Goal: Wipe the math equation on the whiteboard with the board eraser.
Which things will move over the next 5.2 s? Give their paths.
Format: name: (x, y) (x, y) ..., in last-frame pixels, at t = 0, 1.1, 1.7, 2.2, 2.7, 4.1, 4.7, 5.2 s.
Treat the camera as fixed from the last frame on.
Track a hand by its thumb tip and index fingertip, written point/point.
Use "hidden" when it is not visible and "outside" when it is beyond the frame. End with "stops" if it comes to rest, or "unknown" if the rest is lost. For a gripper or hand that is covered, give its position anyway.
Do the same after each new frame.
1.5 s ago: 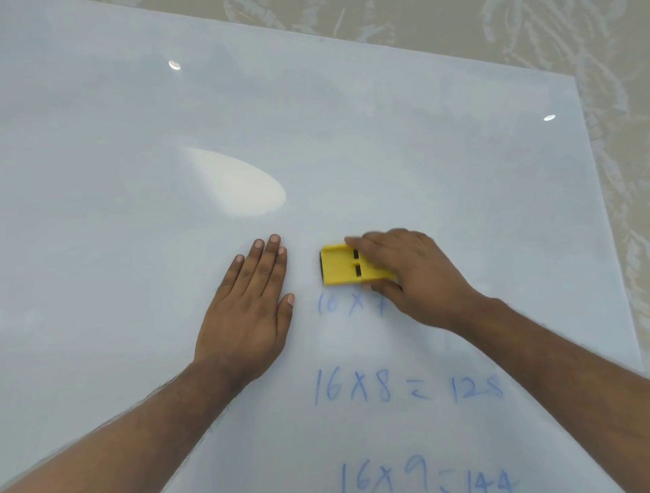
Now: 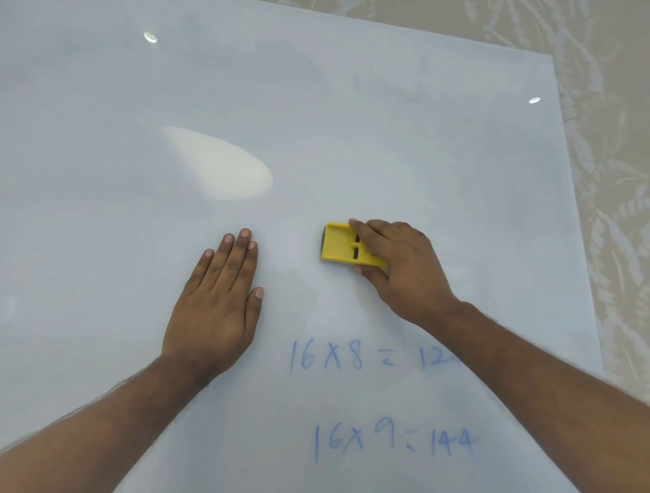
yellow board eraser: (366, 248) (453, 306) (463, 347) (453, 375) (432, 351) (392, 383) (355, 386) (338, 336)
left hand: (253, 286)/(244, 243) (249, 307)/(237, 261) (249, 323)/(237, 276) (248, 335)/(236, 287) (250, 346)/(236, 296) (242, 367)/(234, 316) (237, 382)/(226, 332) (234, 397)/(224, 344)
right hand: (358, 266)/(354, 223) (447, 324)/(440, 284) (460, 358)/(447, 323) (456, 392)/(438, 356) (429, 367)/(423, 326) (390, 396)/(375, 353) (352, 402)/(337, 358) (334, 357)/(325, 312)

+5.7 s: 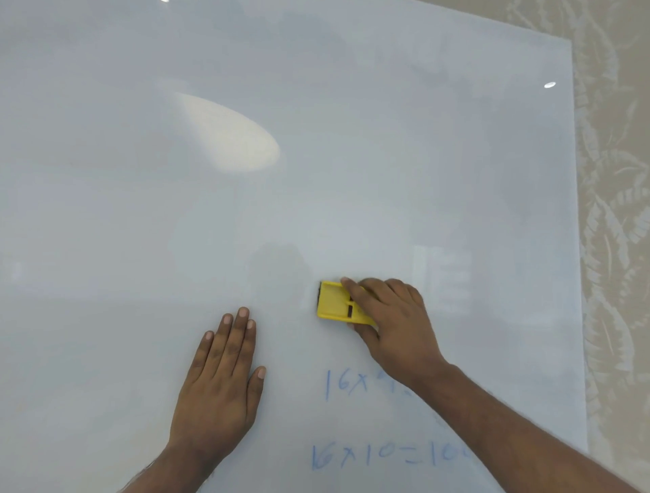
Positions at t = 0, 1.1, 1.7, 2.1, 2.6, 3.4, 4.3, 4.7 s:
yellow board eraser: (357, 304) (366, 419) (367, 431) (368, 404) (370, 453) (403, 371) (393, 425) (452, 449)
left hand: (255, 366)/(245, 320) (252, 407)/(241, 359) (252, 423)/(237, 374) (253, 430)/(237, 381) (254, 436)/(238, 388) (280, 381)/(269, 337) (308, 376)/(299, 333) (309, 378)/(298, 335)
right hand: (355, 318)/(349, 278) (372, 434)/(351, 397) (370, 451)/(352, 413) (364, 422)/(356, 380) (373, 463)/(351, 431) (401, 380)/(396, 344) (394, 443)/(378, 408) (458, 449)/(435, 421)

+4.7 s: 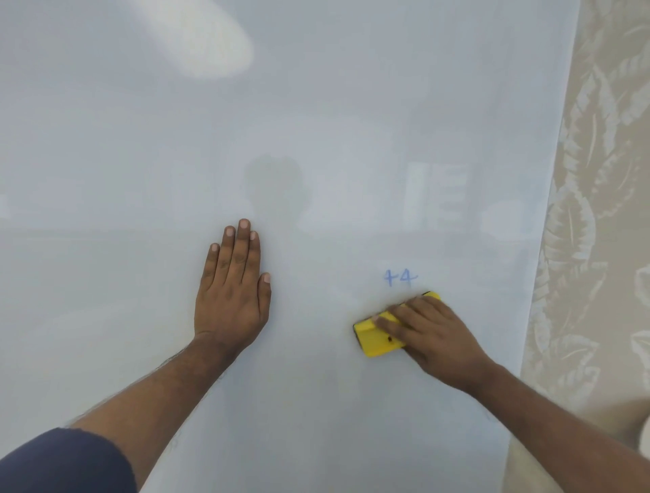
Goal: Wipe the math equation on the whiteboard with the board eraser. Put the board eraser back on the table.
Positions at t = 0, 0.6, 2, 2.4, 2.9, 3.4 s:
yellow board eraser: (396, 327) (411, 314) (355, 379) (450, 396) outside outside
left hand: (258, 270)/(243, 229) (260, 273)/(246, 232) (305, 354)/(309, 307) (426, 418)/(429, 358) outside outside
right hand: (403, 328)/(382, 305) (413, 327)/(406, 296) (352, 398)/(351, 352) (451, 418)/(455, 361) outside outside

